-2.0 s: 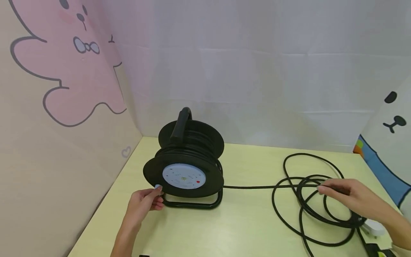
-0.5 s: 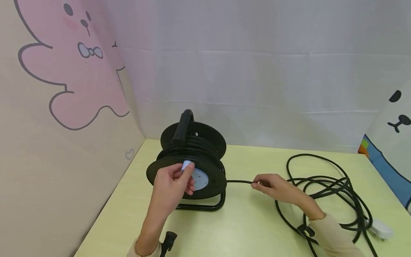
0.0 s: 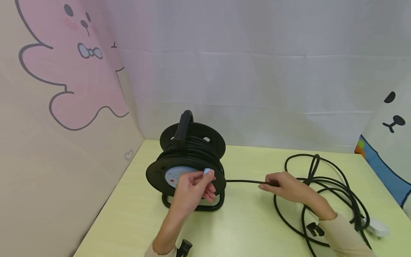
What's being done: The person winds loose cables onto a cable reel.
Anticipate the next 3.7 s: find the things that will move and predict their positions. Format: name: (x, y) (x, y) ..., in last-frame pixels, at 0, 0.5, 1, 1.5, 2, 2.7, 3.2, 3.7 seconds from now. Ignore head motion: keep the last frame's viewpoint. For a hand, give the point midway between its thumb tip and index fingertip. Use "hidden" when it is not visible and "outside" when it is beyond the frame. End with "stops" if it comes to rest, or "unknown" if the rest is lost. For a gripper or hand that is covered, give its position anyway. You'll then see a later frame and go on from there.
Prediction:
left hand: (214, 177) (225, 190) (220, 199) (211, 202) (197, 204) (168, 196) (154, 181) unknown
right hand: (266, 189) (286, 185) (306, 176) (346, 180) (332, 183) (291, 176) (273, 175) unknown

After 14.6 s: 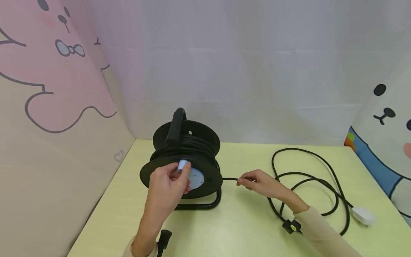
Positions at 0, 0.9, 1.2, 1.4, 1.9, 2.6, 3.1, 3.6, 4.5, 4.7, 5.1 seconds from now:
left hand: (189, 171) (213, 185) (216, 192) (213, 198) (202, 205) (184, 206) (162, 199) (148, 183) (154, 171) (158, 171) (169, 171)
right hand: (238, 184) (272, 185) (286, 185) (304, 188) (302, 190) (300, 179) (287, 175) (276, 181) (275, 185) (269, 185) (259, 184)

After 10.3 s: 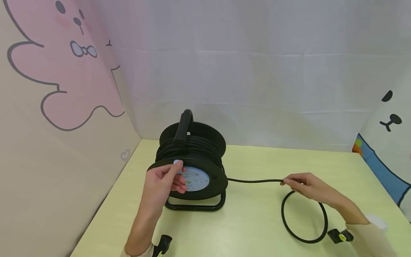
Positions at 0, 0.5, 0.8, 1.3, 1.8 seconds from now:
black cable with white plug: (298, 193) (292, 193) (292, 190) (293, 174) hidden
left hand: (183, 168) (203, 172) (217, 179) (225, 196) unknown
right hand: (283, 183) (270, 183) (268, 178) (279, 173) unknown

